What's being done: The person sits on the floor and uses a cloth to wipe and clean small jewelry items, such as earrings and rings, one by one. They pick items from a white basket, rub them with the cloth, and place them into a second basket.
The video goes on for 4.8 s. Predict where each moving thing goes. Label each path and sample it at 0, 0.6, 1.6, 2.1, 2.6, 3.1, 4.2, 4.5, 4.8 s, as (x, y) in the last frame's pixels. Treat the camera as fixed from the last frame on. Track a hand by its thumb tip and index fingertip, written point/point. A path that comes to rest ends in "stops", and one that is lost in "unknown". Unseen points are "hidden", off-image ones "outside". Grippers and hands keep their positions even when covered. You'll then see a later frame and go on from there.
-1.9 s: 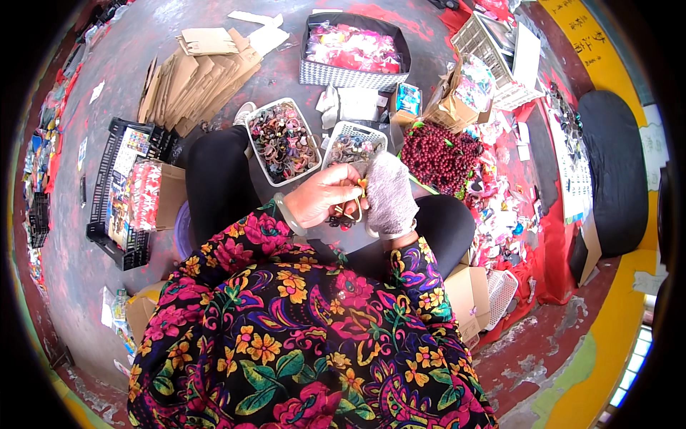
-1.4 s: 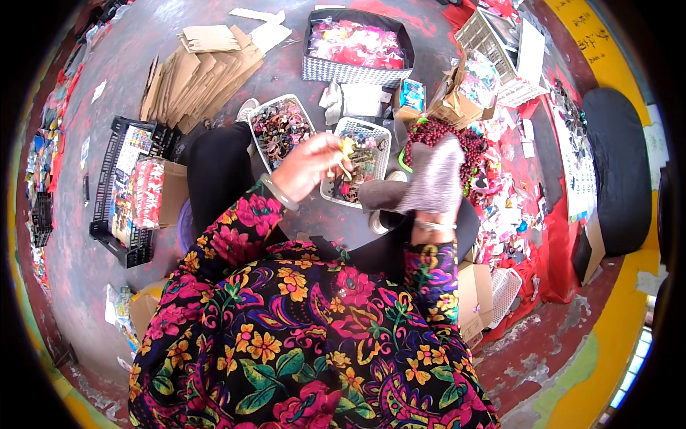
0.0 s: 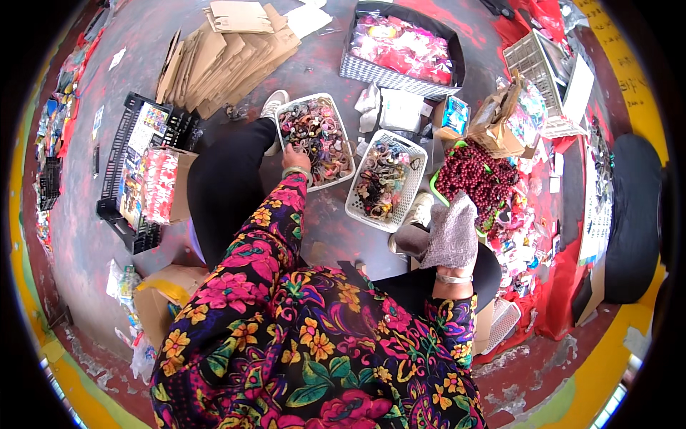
grey-pink wiping cloth: (448, 234) (442, 233) (433, 218) (398, 227) (413, 222) (407, 232) (429, 227) (392, 235) (398, 231)
white and pink hair ties: hidden hidden (382, 204) (375, 231) (399, 215) (380, 226) (384, 208) (394, 200) (399, 209)
left hand: (302, 153)/(292, 144) (306, 150)/(305, 152) (365, 183)/(377, 182) (388, 216)/(395, 205) (393, 215)/(400, 205) (392, 217)/(401, 193) (380, 196)/(386, 189) (386, 190)/(392, 185) (392, 200)/(402, 195)
right hand: (432, 223)/(435, 213) (419, 231)/(428, 215) (433, 204)/(436, 185) (423, 210)/(398, 197) (429, 209)/(415, 195) (425, 224)/(414, 205) (445, 212)/(435, 198) (396, 223)/(388, 204) (393, 220)/(393, 204)

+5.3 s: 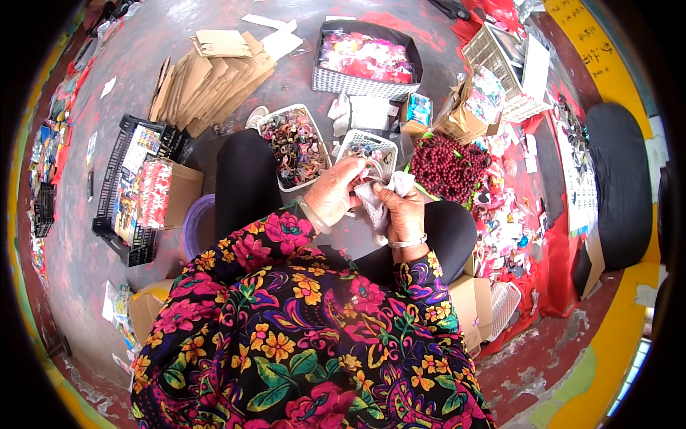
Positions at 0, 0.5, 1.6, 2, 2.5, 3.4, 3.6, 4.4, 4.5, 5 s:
grey-pink wiping cloth: (378, 201) (374, 205) (381, 197) (379, 203) (382, 204) (401, 187) (370, 175) (393, 188) (379, 187) (368, 186)
white and pink hair ties: (367, 174) (364, 178) (365, 182) (367, 186) (367, 193) (353, 178) hidden hidden hidden hidden
left hand: (359, 169)/(369, 166) (358, 184)/(363, 176) (367, 198)/(374, 183) (367, 198)/(376, 182) (367, 210)/(376, 191) (357, 183)/(366, 171) (346, 162)/(364, 166) (374, 178)/(399, 182) (366, 174)/(390, 181) (358, 174)/(378, 176)
right hand: (378, 187)/(382, 177) (380, 190)/(380, 180) (380, 185)/(382, 174) (396, 177)/(391, 172) (383, 183)/(384, 176) (432, 173)/(417, 162) (373, 201)/(369, 181) (389, 182)/(389, 168) (391, 180)/(386, 164) (371, 185)/(379, 166)

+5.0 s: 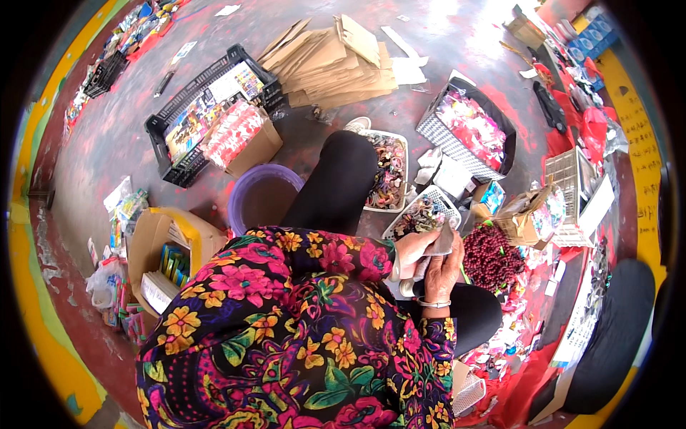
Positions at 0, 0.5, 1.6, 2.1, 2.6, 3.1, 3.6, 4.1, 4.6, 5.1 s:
grey-pink wiping cloth: (439, 245) (433, 262) (460, 267) (448, 267) (443, 263) (444, 263) (446, 260) (442, 263) (433, 259) (429, 261)
bunch of dark hair ties with flower ornaments: hidden hidden hidden hidden hidden hidden (386, 96) (364, 82) (395, 128) (368, 158)
left hand: (440, 232)/(453, 241) (439, 255)/(448, 254) (408, 239)/(411, 229) (364, 182)/(358, 176) (369, 189)/(367, 187) (386, 171)/(382, 167) (388, 105)/(378, 94) (361, 75)/(361, 74) (393, 136)/(385, 127) (367, 168)/(364, 168)
right hand: (443, 245)/(455, 233) (455, 251)/(448, 241) (492, 269)/(482, 262) (476, 259)/(466, 255) (470, 255)/(460, 253) (472, 254)/(462, 251) (474, 253)/(463, 251) (471, 254)/(461, 253) (462, 250)/(453, 248) (455, 247)/(445, 246)

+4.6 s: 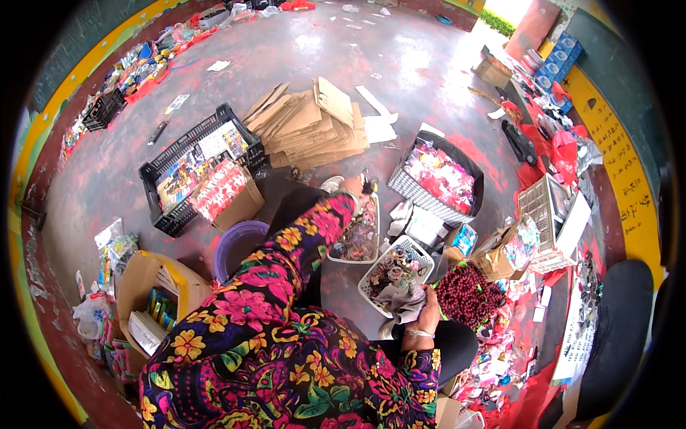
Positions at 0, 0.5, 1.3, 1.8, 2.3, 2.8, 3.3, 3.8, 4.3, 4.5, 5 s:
grey-pink wiping cloth: (405, 300) (400, 302) (402, 308) (401, 309) (402, 309) (402, 309) (446, 294) (443, 289) (418, 284) (423, 286) (425, 283)
bunch of dark hair ties with flower ornaments: (368, 186) (344, 216) hidden hidden hidden (375, 207) (388, 221) (422, 276) hidden hidden hidden
left hand: (366, 194)/(359, 186) (343, 225)/(341, 225) (353, 219)/(346, 213) (357, 226)/(357, 226) (361, 223)/(362, 220) (364, 186)/(370, 188) (383, 197)/(396, 194) (418, 250)/(428, 255) (425, 271)/(428, 266) (427, 282)/(429, 274) (425, 288)/(434, 278)
right hand: (432, 289)/(423, 289) (424, 288)/(414, 287) (427, 292)/(418, 292) (427, 291)/(417, 290) (428, 291)/(417, 291) (428, 289)/(417, 290) (470, 293)/(460, 276) (452, 282)/(445, 259) (433, 280)/(433, 266) (440, 281)/(437, 270) (444, 279)/(437, 272)

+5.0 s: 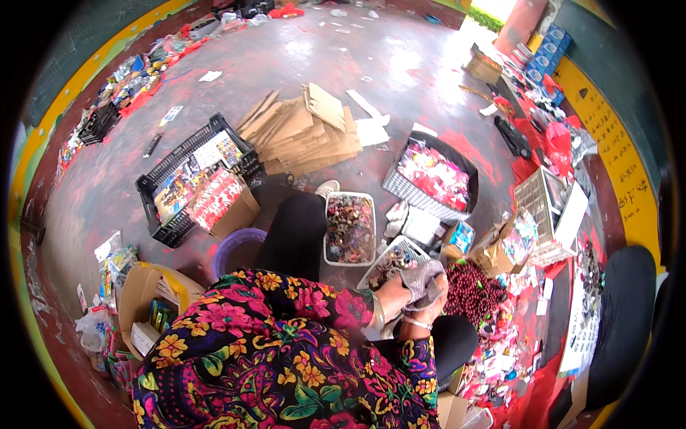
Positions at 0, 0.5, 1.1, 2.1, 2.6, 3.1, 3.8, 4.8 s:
grey-pink wiping cloth: (422, 282) (413, 278) (414, 283) (435, 287) (416, 301) (429, 280) (424, 277) (414, 277)
bunch of dark hair ties with flower ornaments: hidden hidden hidden (414, 296) (407, 282) (399, 267) (405, 288) (400, 286)
left hand: (422, 287)/(430, 276) (418, 271)/(428, 270) (416, 276)/(427, 275) (421, 286)/(425, 281) (425, 304)/(433, 307) (404, 250)/(411, 257) (412, 269)/(426, 271) (399, 284)/(418, 274)
right hand: (441, 277)/(434, 270) (430, 274)/(426, 263) (434, 278)/(422, 269) (446, 277)/(429, 264) (437, 280)/(417, 270) (453, 282)/(441, 266) (423, 274)/(431, 264) (424, 274)/(426, 263)

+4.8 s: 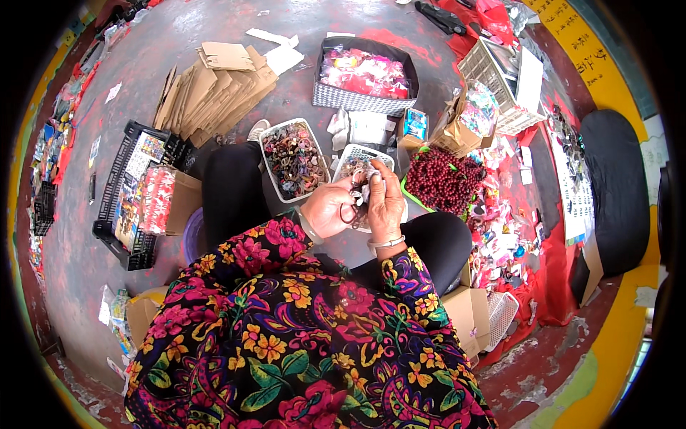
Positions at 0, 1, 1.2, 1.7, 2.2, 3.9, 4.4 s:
grey-pink wiping cloth: (368, 184) (383, 194) (387, 193) (370, 196) (350, 202) (393, 191) (366, 185)
bunch of dark hair ties with flower ornaments: (355, 199) (353, 198) (350, 195) (352, 212) (341, 227) (344, 192) (350, 209)
left hand: (352, 198)/(370, 179) (346, 196)/(364, 179) (338, 172)/(357, 173) (354, 188)/(362, 188) (359, 189)/(366, 194) (343, 178)/(350, 182) (359, 189)/(368, 184)
right hand: (377, 177)/(375, 164) (397, 178)/(382, 171) (403, 176)/(386, 167) (387, 177)/(370, 169) (355, 188)/(352, 176) (423, 179)/(410, 165) (358, 188)/(366, 170)

